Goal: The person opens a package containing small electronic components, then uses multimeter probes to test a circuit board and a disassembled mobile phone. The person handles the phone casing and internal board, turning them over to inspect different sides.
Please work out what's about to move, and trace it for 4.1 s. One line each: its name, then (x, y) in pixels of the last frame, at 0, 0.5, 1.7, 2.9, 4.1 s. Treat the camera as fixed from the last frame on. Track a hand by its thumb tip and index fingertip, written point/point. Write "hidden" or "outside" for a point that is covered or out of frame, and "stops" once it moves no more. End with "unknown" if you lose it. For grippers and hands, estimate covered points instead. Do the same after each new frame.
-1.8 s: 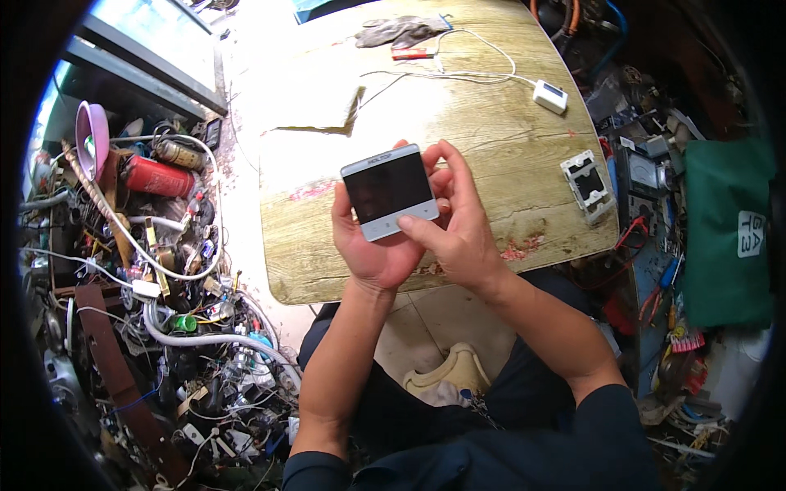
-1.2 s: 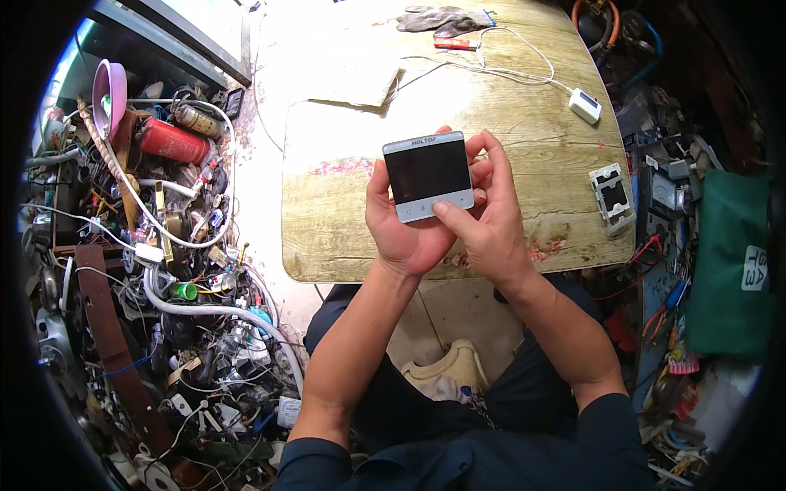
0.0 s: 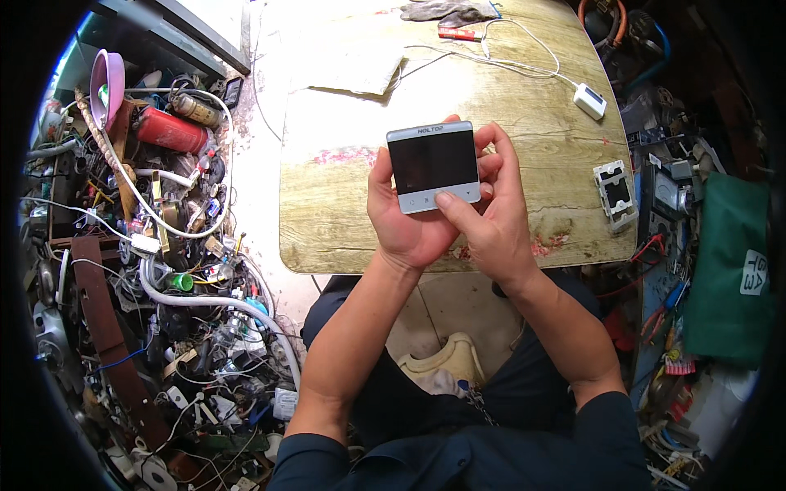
square white display panel with black screen and circuit board back: (434, 166) (426, 164) (435, 168) (449, 173) (458, 175)
gray square mounting frame: (615, 196) (615, 196) (614, 194) (542, 146) (542, 146)
left hand: (374, 147)/(453, 115) (363, 148)/(445, 114) (382, 145)/(453, 121) (397, 147)/(473, 129) (405, 150)/(480, 130)
right hand: (443, 200)/(484, 126) (437, 202)/(481, 126) (599, 225)/(635, 175) (481, 192)/(504, 140) (466, 207)/(506, 142)

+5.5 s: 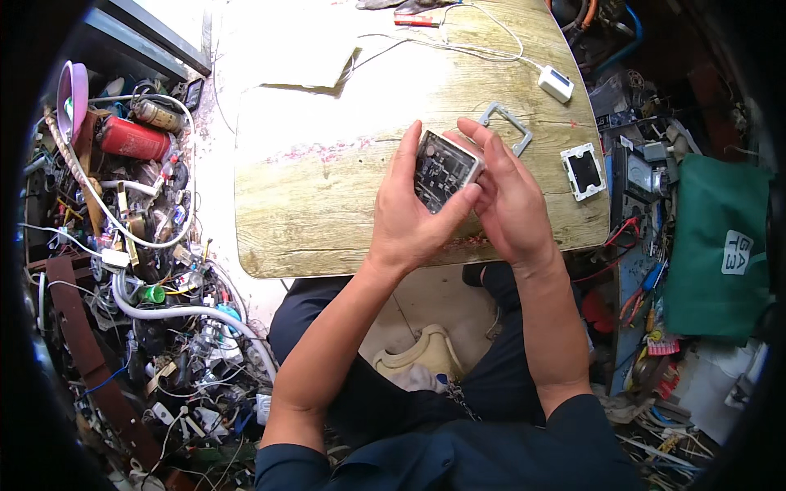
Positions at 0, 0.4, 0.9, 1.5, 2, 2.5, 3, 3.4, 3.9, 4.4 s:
square white display panel with black screen and circuit board back: (445, 173) (447, 180) (457, 187) (452, 197) stops
left hand: (467, 188)/(415, 126) (469, 193)/(415, 132) (428, 172)/(433, 144) (434, 176)/(434, 151) (427, 176)/(435, 157) (427, 177)/(436, 153) stops
right hand: (490, 140)/(459, 126) (486, 152)/(469, 129) (490, 151)/(472, 133) (483, 162)/(462, 136) (477, 165)/(456, 136) stops

